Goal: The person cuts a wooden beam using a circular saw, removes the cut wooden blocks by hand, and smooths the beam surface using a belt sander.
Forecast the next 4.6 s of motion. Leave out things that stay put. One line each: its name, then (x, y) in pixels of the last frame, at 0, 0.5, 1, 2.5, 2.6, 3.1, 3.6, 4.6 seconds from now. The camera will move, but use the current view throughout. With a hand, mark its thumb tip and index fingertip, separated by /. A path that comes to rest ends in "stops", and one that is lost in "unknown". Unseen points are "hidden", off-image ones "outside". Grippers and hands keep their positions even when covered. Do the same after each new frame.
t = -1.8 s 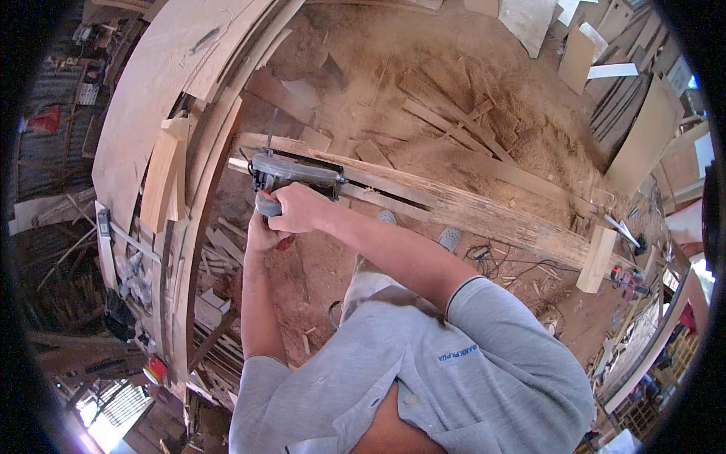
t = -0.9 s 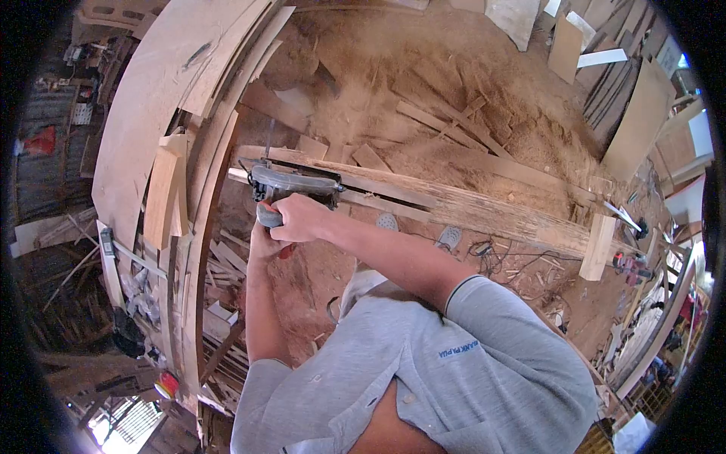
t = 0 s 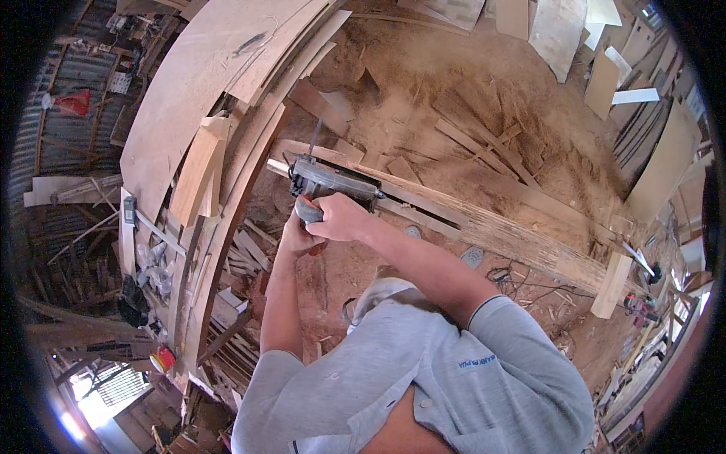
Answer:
red and grey circular saw: (329, 187) (328, 189) (329, 188) (370, 206) (436, 208) (607, 266) (597, 287) (596, 291)
greyish-brown wooden block: (400, 205) (400, 205) (400, 205) (419, 211) (434, 215) (427, 214) stops
left hand: (328, 236)/(311, 200) (329, 237)/(308, 196) (350, 266)/(342, 259) (415, 221)/(418, 193) (413, 222)/(417, 194) (412, 224)/(425, 198) (417, 224)/(429, 200) (406, 224)/(420, 201)
right hand: (312, 227)/(316, 217) (312, 228)/(315, 216) (311, 229)/(319, 222) (363, 257)/(360, 226) (398, 264)/(396, 230) (573, 275)/(586, 264) (570, 290)/(583, 282) (556, 295)/(575, 284)

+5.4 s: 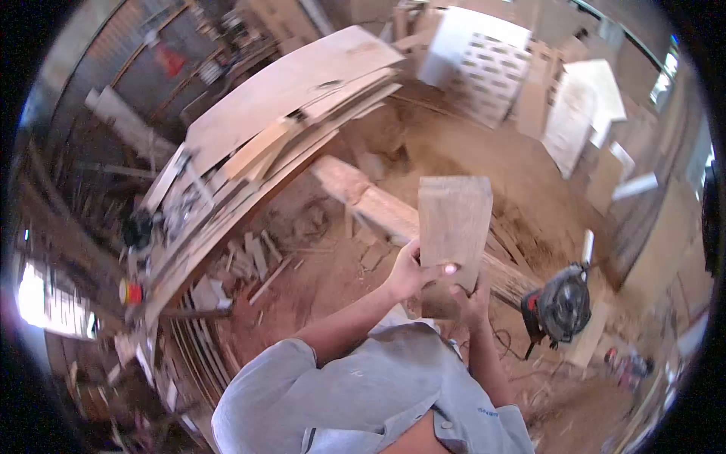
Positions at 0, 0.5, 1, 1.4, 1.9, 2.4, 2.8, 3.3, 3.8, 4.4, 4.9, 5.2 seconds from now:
greyish-brown wooden block: (453, 236) (386, 201) (325, 124) (322, 108) (320, 104) (314, 96) stops
pale yellow wooden block: (588, 337) (588, 337) (588, 337) (588, 337) (588, 337) (588, 337) (588, 337) (588, 337) (588, 337) (600, 367) (611, 336) (538, 248)
left hand: (449, 269)/(442, 242) (391, 263)/(383, 240) (326, 140)/(330, 143) (325, 108)/(333, 113) (330, 113)/(334, 117) (327, 120)/(333, 121) (371, 198)/(372, 204) (384, 297)/(380, 294) (369, 322)/(364, 317) (496, 323)/(499, 312) (589, 372)/(612, 329) (514, 197)/(557, 229)
right hand: (447, 288)/(462, 263) (403, 235)/(410, 222) (411, 276)/(421, 278) (386, 272)/(398, 282) (380, 278)/(393, 287) (388, 290)/(398, 294) (428, 307)/(432, 307) (575, 372)/(568, 371) (571, 354)/(579, 357) (581, 403)/(579, 382) (577, 396)/(578, 360) (513, 301)/(551, 292)

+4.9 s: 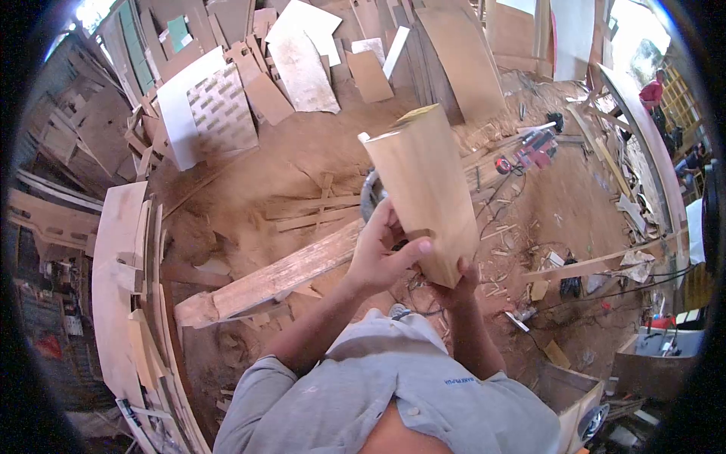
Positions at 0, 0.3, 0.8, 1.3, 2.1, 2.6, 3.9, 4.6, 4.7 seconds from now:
red and grey circular saw: (372, 195) (372, 195) (372, 195) (372, 195) (372, 195) (372, 195) (400, 210) (396, 201) (396, 201)
pale yellow wooden block: (425, 191) (278, 227) (204, 252) (238, 290) (227, 297) stops
left hand: (428, 248)/(411, 191) (230, 223)/(283, 195) (178, 257)/(212, 233) (221, 293)/(242, 288) (209, 289)/(208, 295) (336, 233)/(332, 222) (368, 248)/(343, 215) (414, 235)/(427, 207) (416, 235)/(428, 207)
right hand: (466, 260)/(433, 235) (308, 280)/(322, 241) (228, 284)/(219, 252) (262, 296)/(261, 278) (284, 268)/(290, 256) (408, 248)/(415, 248) (368, 253)/(366, 240) (419, 238)/(419, 230) (423, 243)/(425, 232)

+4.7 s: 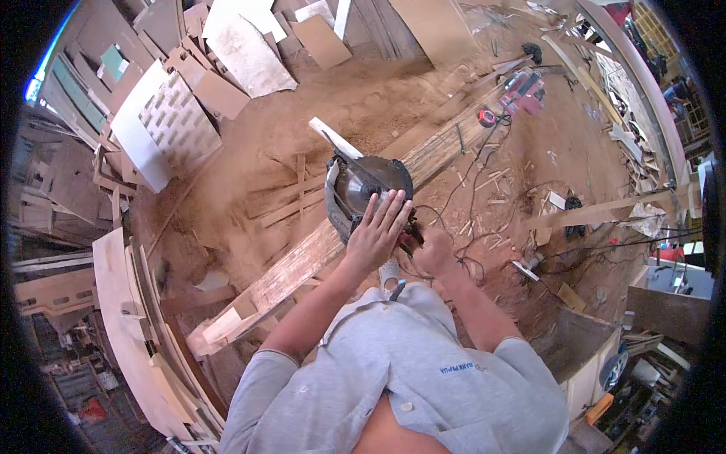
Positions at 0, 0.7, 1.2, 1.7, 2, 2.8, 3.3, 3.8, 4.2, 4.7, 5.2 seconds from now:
red and grey circular saw: (369, 197) (370, 195) (370, 195) (370, 194) (369, 195) (369, 195) (367, 197) (376, 195) (318, 197) (247, 314) (250, 318)
left hand: (399, 235)/(408, 201) (393, 233)/(407, 205) (396, 235)/(408, 205) (399, 232)/(415, 202) (397, 230)/(411, 198) (399, 232)/(411, 198) (389, 242)/(400, 195) (320, 290)/(315, 270) (271, 324)/(267, 314) (248, 342)/(243, 335) (243, 332)/(244, 330)
right hand: (410, 241)/(410, 228) (410, 234)/(417, 228) (414, 222)/(421, 214) (420, 207)/(423, 194) (413, 239)/(421, 226) (411, 233)/(418, 231) (390, 261)/(386, 245) (358, 250)/(349, 213) (318, 220)/(310, 205) (242, 338)/(244, 322) (237, 345)/(240, 333)

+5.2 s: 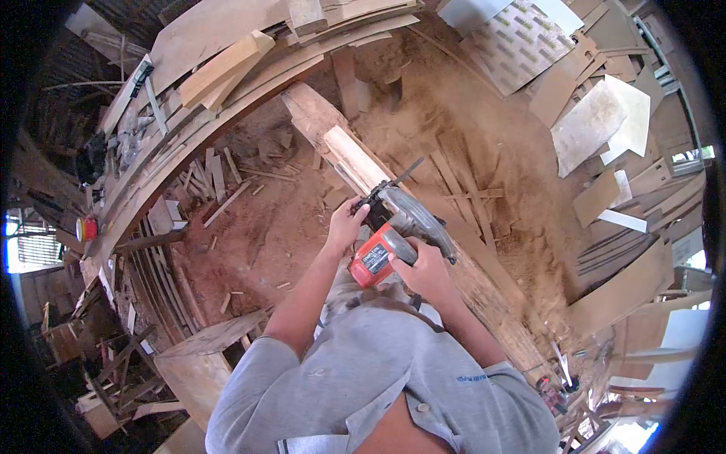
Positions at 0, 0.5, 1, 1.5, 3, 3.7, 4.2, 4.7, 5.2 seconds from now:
red and grey circular saw: (397, 227) (394, 222) (390, 216) (390, 211) (394, 205) (399, 202) (397, 200) (393, 195) (391, 190)
left hand: (366, 205)/(361, 198) (363, 202)/(357, 195) (360, 205)/(358, 199) (373, 261)/(362, 240) (366, 254)/(363, 230) (367, 249)/(363, 228) (364, 243)/(359, 223) (362, 237)/(351, 218) (357, 232)/(345, 215)
right hand: (393, 256)/(401, 246) (391, 252)/(398, 243) (386, 249)/(391, 240) (383, 244)/(389, 233) (382, 238)/(388, 227) (385, 239)/(388, 226) (380, 234)/(385, 225) (374, 231)/(383, 225) (372, 225)/(382, 218)

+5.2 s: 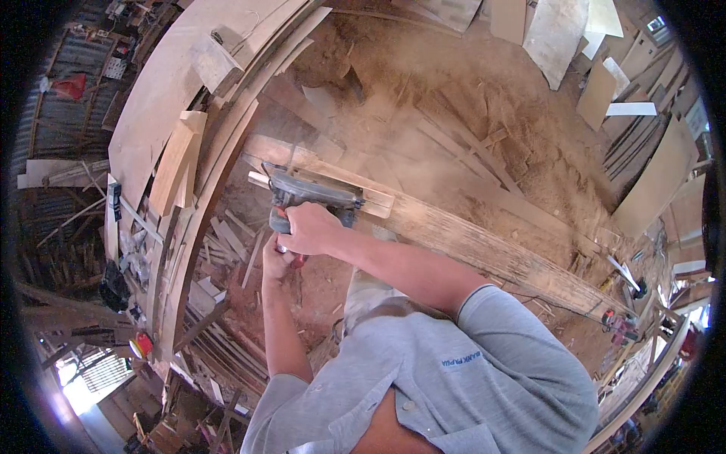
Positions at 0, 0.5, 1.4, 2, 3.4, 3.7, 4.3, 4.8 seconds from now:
red and grey circular saw: (306, 197) (291, 191) (517, 244) (516, 264) (395, 237) (386, 230) (350, 217) (309, 199)
pale yellow wooden block: (349, 184) (349, 184) (333, 186) (353, 202) (308, 208) (308, 208) (308, 208) hidden
left hand: (300, 247)/(291, 235) (286, 239)/(278, 229) (364, 175)/(333, 182) (334, 198)/(349, 180) (407, 289)/(374, 247) (398, 282)/(364, 241) (362, 271)/(332, 225) (323, 249)/(295, 209)
right hand: (284, 239)/(300, 228) (272, 231)/(284, 216) (518, 276)/(522, 263) (515, 298)/(521, 283) (402, 281)/(404, 262) (389, 275)/(393, 259) (345, 257)/(351, 241) (297, 234)/(305, 221)

